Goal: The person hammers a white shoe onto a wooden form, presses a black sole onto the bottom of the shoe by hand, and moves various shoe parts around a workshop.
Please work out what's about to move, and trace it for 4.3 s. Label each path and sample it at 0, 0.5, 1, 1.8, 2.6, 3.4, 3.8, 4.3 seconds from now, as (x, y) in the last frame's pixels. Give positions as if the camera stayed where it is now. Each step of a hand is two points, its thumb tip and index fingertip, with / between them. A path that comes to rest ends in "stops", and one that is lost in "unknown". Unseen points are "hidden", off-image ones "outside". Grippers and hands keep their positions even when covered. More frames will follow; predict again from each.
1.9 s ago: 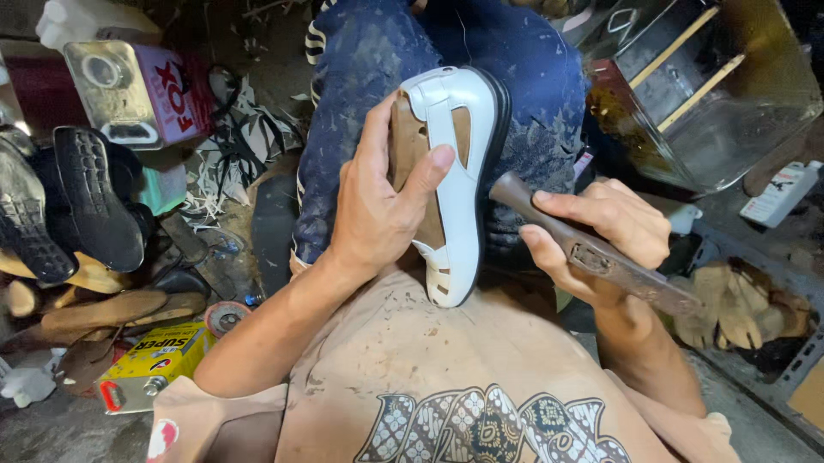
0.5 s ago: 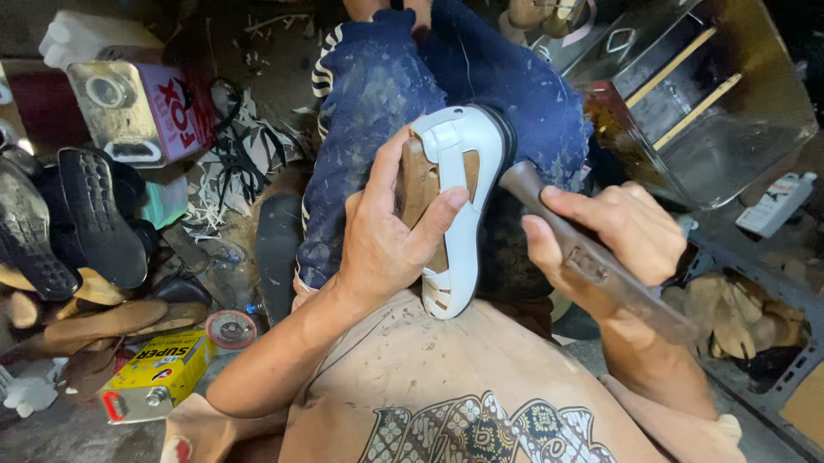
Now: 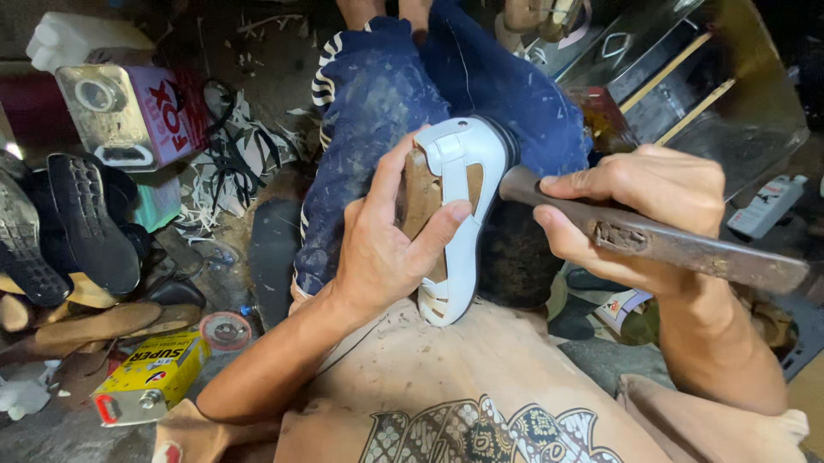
white shoe with black sole on a wooden last: (457, 216) (457, 208) (459, 207) (464, 197) (522, 202) (514, 208) (509, 208) (497, 214)
cobbler's hammer with wooden handle: (631, 237) (619, 248) (640, 189) (647, 144) (692, 318) (696, 317) (676, 335) (685, 320)
left hand: (461, 212)/(420, 139) (458, 214)/(422, 142) (458, 217)/(433, 147) (459, 218)/(433, 144) (495, 187)/(501, 172) (508, 227)/(513, 203) (509, 240)/(516, 213) (498, 254)/(511, 225)
right hand: (540, 218)/(554, 196) (543, 211)/(564, 189) (546, 192)/(553, 170) (562, 182)/(550, 155) (621, 269)/(636, 245) (592, 288)/(604, 258) (593, 288)/(608, 264) (581, 289)/(589, 263)

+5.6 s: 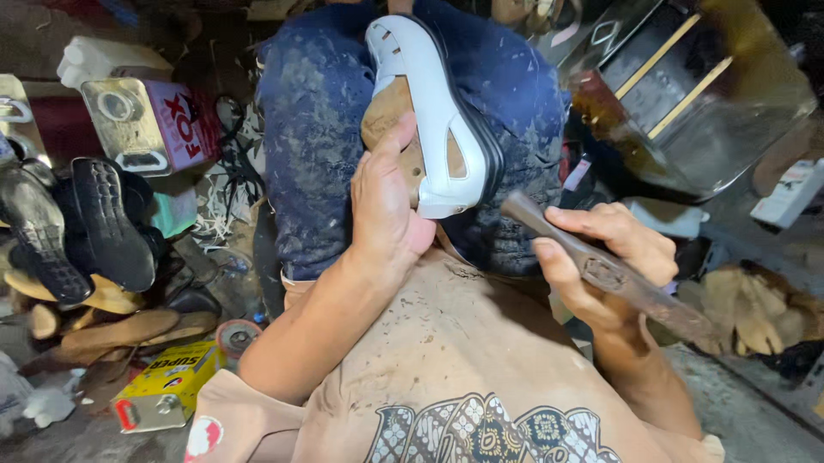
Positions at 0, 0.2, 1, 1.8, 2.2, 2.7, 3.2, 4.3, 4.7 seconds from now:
white shoe with black sole on a wooden last: (427, 122) (432, 117) (436, 109) (429, 111) (421, 113) (434, 113) (436, 109) (449, 106) (446, 114)
cobbler's hammer with wooden handle: (605, 273) (575, 267) (584, 273) (581, 259) (572, 229) (593, 243) (586, 223) (594, 198) (570, 279)
left hand: (410, 126)/(406, 122) (408, 123)/(403, 127) (422, 136)/(402, 100) (421, 145)/(396, 110) (418, 145)/(389, 107) (423, 145)/(402, 107) (429, 147)/(409, 111) (435, 152)/(419, 120) (434, 155)/(422, 118)
right hand: (544, 242)/(558, 218) (517, 232)/(535, 214) (530, 237)/(546, 222) (521, 226)/(537, 209) (501, 207)/(514, 197) (520, 224)/(535, 202) (499, 203)/(512, 193) (496, 195)/(510, 179) (496, 250)/(508, 240)

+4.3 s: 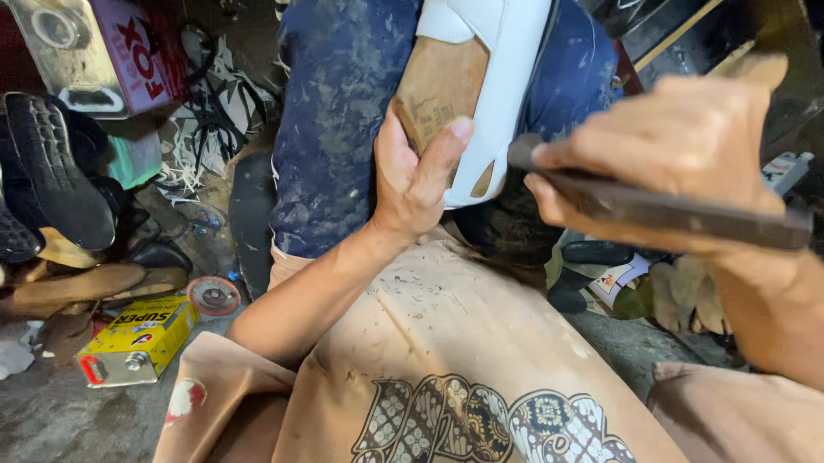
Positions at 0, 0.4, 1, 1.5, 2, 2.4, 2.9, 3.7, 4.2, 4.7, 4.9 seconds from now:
white shoe with black sole on a wooden last: (479, 75) (477, 84) (473, 119) (475, 119) (476, 201) (474, 189) (471, 183) stops
cobbler's hammer with wooden handle: (644, 206) (599, 288) (601, 274) (619, 235) (619, 316) (587, 321) (571, 326) (584, 306) (591, 293) (610, 285) (598, 286)
left hand: (460, 131)/(439, 86) (459, 135)/(444, 85) (457, 183)/(449, 128) (461, 185)/(451, 136) (491, 178)/(466, 85) (485, 182)/(466, 99) (481, 177)/(460, 96) (479, 178)/(455, 94) (479, 176)/(451, 92) (483, 176)/(459, 95) (483, 174)/(453, 91)
right hand: (530, 191)/(543, 170) (520, 250)/(532, 238) (534, 234)/(546, 218) (537, 208)/(551, 196) (565, 287)/(574, 268) (529, 281)/(547, 264) (517, 279)/(534, 264) (526, 263)/(547, 247) (523, 252)/(539, 239) (536, 252)/(550, 230) (535, 248)/(554, 230)

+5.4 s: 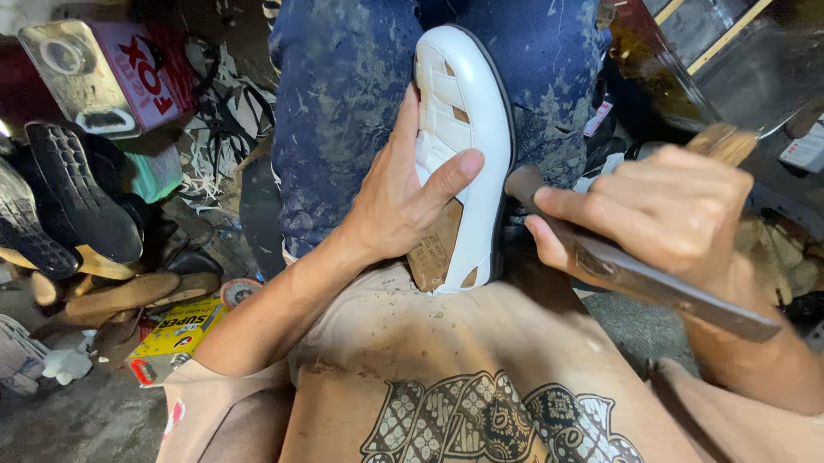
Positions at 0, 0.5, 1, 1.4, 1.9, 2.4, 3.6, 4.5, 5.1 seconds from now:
cobbler's hammer with wooden handle: (618, 268) (624, 266) (643, 246) (645, 231) (648, 243) (656, 242) (682, 220) (711, 168) (736, 125)
left hand: (475, 162)/(445, 81) (475, 163)/(446, 74) (484, 162)/(444, 69) (476, 149)/(432, 39) (483, 165)/(440, 48) (486, 166)/(460, 50) (489, 172)/(458, 50) stops
right hand: (531, 217)/(544, 206) (543, 234)/(557, 208) (539, 210)/(560, 194) (553, 207)/(569, 178) (556, 205)/(572, 184) (556, 219)/(569, 188) (579, 191)/(595, 160) (599, 163)/(611, 124) (587, 149)/(592, 115)

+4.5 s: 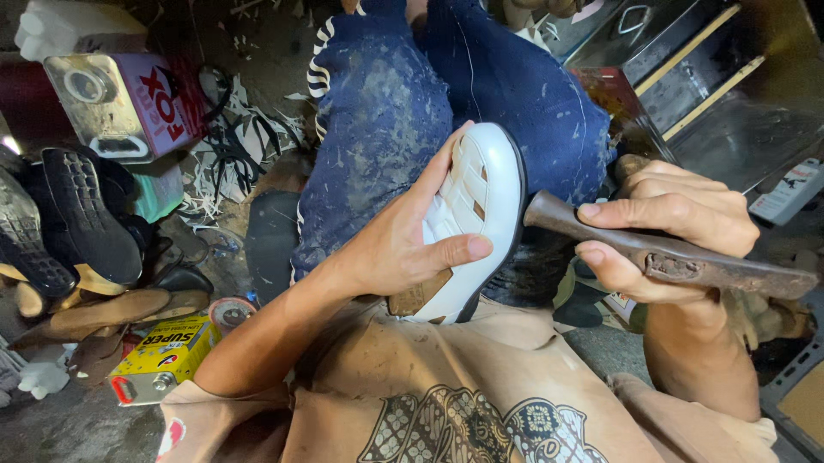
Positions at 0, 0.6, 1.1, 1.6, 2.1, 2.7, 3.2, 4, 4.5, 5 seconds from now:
white shoe with black sole on a wooden last: (469, 224) (471, 225) (472, 222) (470, 216) (491, 231) (478, 229) (477, 231) (478, 232) (492, 267) (454, 229)
cobbler's hammer with wooden handle: (672, 265) (687, 245) (690, 222) (686, 261) (737, 316) (694, 286) (712, 258) (699, 209) outside (661, 363)
left hand: (487, 253)/(468, 134) (488, 254)/(470, 134) (492, 255)/(480, 135) (481, 250)/(474, 132) (518, 308)/(491, 149) (503, 308)/(481, 151) (501, 307)/(482, 153) (500, 301)/(483, 154) (490, 305)/(554, 217) (503, 286)/(519, 195)
right hand: (582, 248)/(593, 215) (572, 246)/(577, 215) (580, 224)/(583, 198) (586, 248)/(593, 209) (636, 283)/(655, 236) (589, 270)/(597, 235) (582, 260)/(585, 226) (578, 231)/(579, 204) outside/(810, 216) (586, 326)/(599, 288)

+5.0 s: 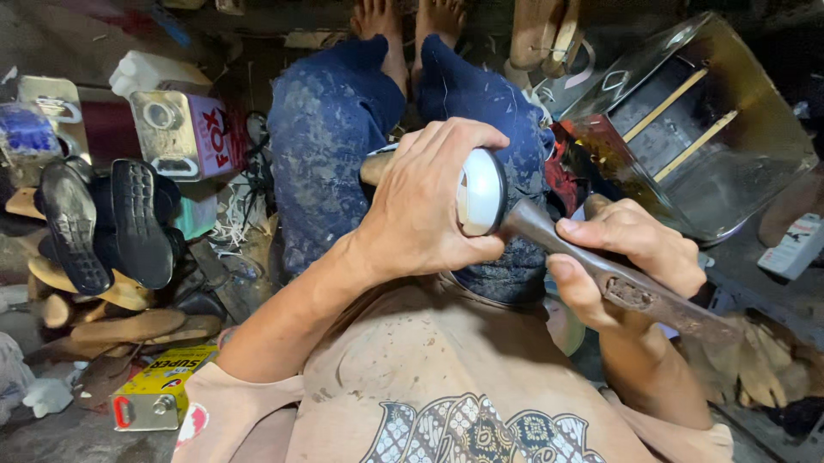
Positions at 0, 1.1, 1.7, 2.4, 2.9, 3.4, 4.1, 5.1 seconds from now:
white shoe with black sole on a wooden last: (451, 186) (449, 200) (450, 203) (447, 201) (427, 202) (440, 213) (444, 220) (438, 222)
cobbler's hammer with wooden handle: (626, 288) (634, 305) (647, 301) (629, 230) (617, 258) (652, 220) (497, 44) (546, 246)
left hand: (493, 242)/(501, 152) (497, 264)/(504, 177) (508, 273)/(508, 191) (507, 261)/(509, 208) (404, 176)/(424, 169) (448, 249)/(441, 220) (450, 255)/(453, 224) (446, 255)/(444, 229)
right hand: (560, 260)/(571, 232) (554, 277)/(564, 246) (561, 282)/(563, 251) (532, 250)/(545, 245) (588, 268)/(591, 261) (604, 220)/(576, 237) (494, 98)/(539, 105) (518, 248)/(537, 247)

